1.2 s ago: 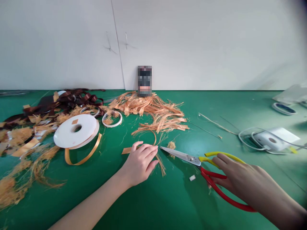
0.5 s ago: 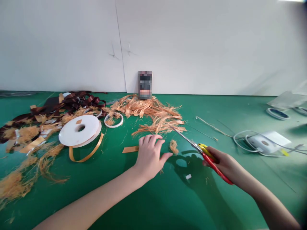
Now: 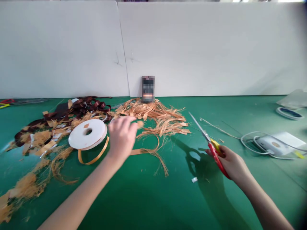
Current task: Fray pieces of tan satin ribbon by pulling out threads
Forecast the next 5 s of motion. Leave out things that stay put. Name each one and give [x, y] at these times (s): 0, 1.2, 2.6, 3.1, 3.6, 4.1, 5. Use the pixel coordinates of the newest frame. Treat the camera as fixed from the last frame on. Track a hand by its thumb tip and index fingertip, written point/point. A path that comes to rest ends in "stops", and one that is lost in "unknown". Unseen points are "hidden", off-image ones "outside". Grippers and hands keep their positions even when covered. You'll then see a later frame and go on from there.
red and yellow scissors: [212, 146] [205, 144] [205, 144] [205, 144] [205, 144] [205, 144] [207, 146]
frayed tan ribbon piece: [146, 151] [146, 146] [156, 135] [154, 136] [158, 133] [151, 144] [148, 149]
left hand: [136, 128]/[138, 128] [148, 143]/[147, 143] [160, 136]/[161, 140] [143, 134]/[145, 141] [122, 128]/[127, 129] [137, 140]/[137, 145] [135, 166]/[140, 152]
right hand: [208, 148]/[216, 154] [152, 157]/[154, 171] [157, 135]/[160, 134] [162, 129]/[165, 133] [167, 127]/[167, 132] [164, 140]/[167, 141] [207, 156]/[213, 156]

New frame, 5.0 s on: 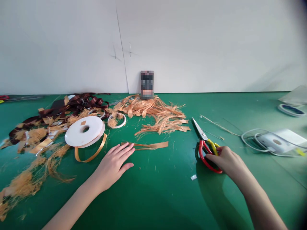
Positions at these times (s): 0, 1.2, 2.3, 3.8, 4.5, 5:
red and yellow scissors: [208, 144] [209, 150] [174, 159] [201, 135] [207, 136] [207, 136]
frayed tan ribbon piece: [146, 146] [141, 129] [141, 129] [141, 134] [142, 136] [155, 143]
left hand: [133, 164]/[138, 150] [151, 130]/[147, 125] [146, 131]/[142, 125] [148, 135]/[146, 129] [150, 137]/[149, 135] [154, 143]/[154, 142]
right hand: [207, 153]/[213, 153] [198, 161]/[204, 161] [176, 168]/[178, 174] [197, 133]/[209, 139] [174, 130]/[178, 128] [166, 137]/[169, 132]

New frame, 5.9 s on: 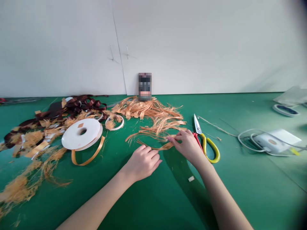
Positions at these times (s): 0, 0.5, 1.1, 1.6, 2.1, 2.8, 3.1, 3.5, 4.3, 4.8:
frayed tan ribbon piece: [161, 148] [159, 150] [158, 149] [164, 153] [158, 150] [162, 149] [159, 155] stops
frayed tan ribbon piece: [149, 135] [149, 136] [154, 142] [137, 140] [158, 146] [153, 143] [160, 149] stops
frayed tan ribbon piece: hidden hidden hidden hidden hidden [159, 130] [159, 130] [165, 135] [166, 143] [156, 134]
left hand: [161, 161]/[159, 157] [153, 152]/[150, 147] [135, 135]/[138, 132] [159, 154]/[161, 152] [132, 138]/[137, 134] [164, 165]/[162, 152] [166, 166]/[164, 149] [164, 163]/[163, 149] [165, 149]/[169, 135] [139, 128]/[141, 130]
right hand: [169, 138]/[172, 143] [168, 147]/[166, 147] [174, 151]/[176, 150] [170, 155]/[168, 145] [174, 152]/[173, 138] [173, 144]/[176, 143] [178, 135]/[178, 130] [167, 143]/[167, 149] [172, 148]/[171, 146] [170, 142]/[179, 138]

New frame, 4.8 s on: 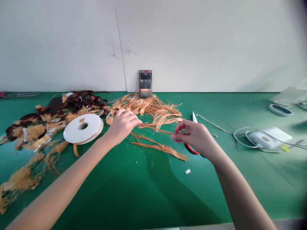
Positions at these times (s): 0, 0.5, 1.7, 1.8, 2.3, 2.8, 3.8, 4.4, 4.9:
frayed tan ribbon piece: [156, 129] [162, 141] hidden hidden hidden [148, 138] [148, 138] hidden hidden
bunch of frayed tan ribbon pieces: [166, 119] [166, 119] [165, 123] [165, 124] [162, 130] [154, 130] [153, 118] [153, 139] [153, 139]
left hand: [140, 123]/[141, 125] [152, 153]/[156, 139] [162, 133]/[162, 128] [158, 135]/[160, 130] [150, 129]/[148, 128] [138, 122]/[138, 123] [137, 116]/[138, 119] [138, 129]/[138, 127] [151, 130]/[151, 125]
right hand: [170, 136]/[178, 132] [172, 150]/[169, 143] [171, 127]/[171, 117] [172, 129]/[171, 121] [172, 129]/[173, 129] [166, 136]/[169, 131] [168, 121]/[167, 119] [166, 127]/[164, 124] [153, 126]/[150, 128]

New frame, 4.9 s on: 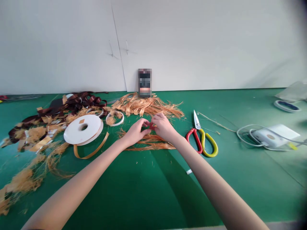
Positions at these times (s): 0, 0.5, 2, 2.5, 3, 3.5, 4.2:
frayed tan ribbon piece: [153, 148] [153, 148] [160, 136] [158, 135] [158, 136] [158, 128] [153, 130]
bunch of frayed tan ribbon pieces: [153, 139] [153, 139] [160, 135] [157, 134] [158, 135] [158, 127] [151, 129]
left hand: [150, 130]/[151, 124] [148, 124]/[149, 125] [152, 134]/[154, 133] [153, 134]/[153, 134] [151, 138]/[151, 132] [156, 141]/[156, 133] [179, 145]/[174, 132]
right hand: [153, 126]/[150, 128] [153, 121]/[154, 118] [174, 135]/[168, 138] [154, 118]/[153, 125] [170, 142]/[165, 135] [170, 128]/[165, 126] [177, 124]/[170, 119]

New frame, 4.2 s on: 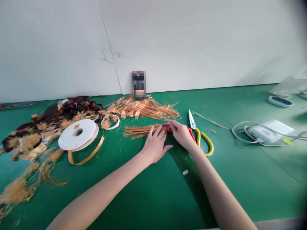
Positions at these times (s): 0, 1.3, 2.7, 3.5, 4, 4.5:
white spool of tan ribbon: [78, 134] [78, 134] [85, 134] stops
long tan satin ribbon strip: [90, 157] [90, 157] [132, 149] [142, 148] [147, 152] [148, 154]
left hand: [174, 146]/[169, 132] [132, 134]/[131, 122] [102, 148]/[108, 141] [97, 149]/[99, 143] [103, 158]/[107, 149] [105, 158]/[106, 147]
right hand: [171, 124]/[165, 120] [159, 127]/[160, 117] [164, 150]/[161, 155] [192, 148]/[192, 150] [189, 139]/[199, 138] [198, 129]/[205, 139]

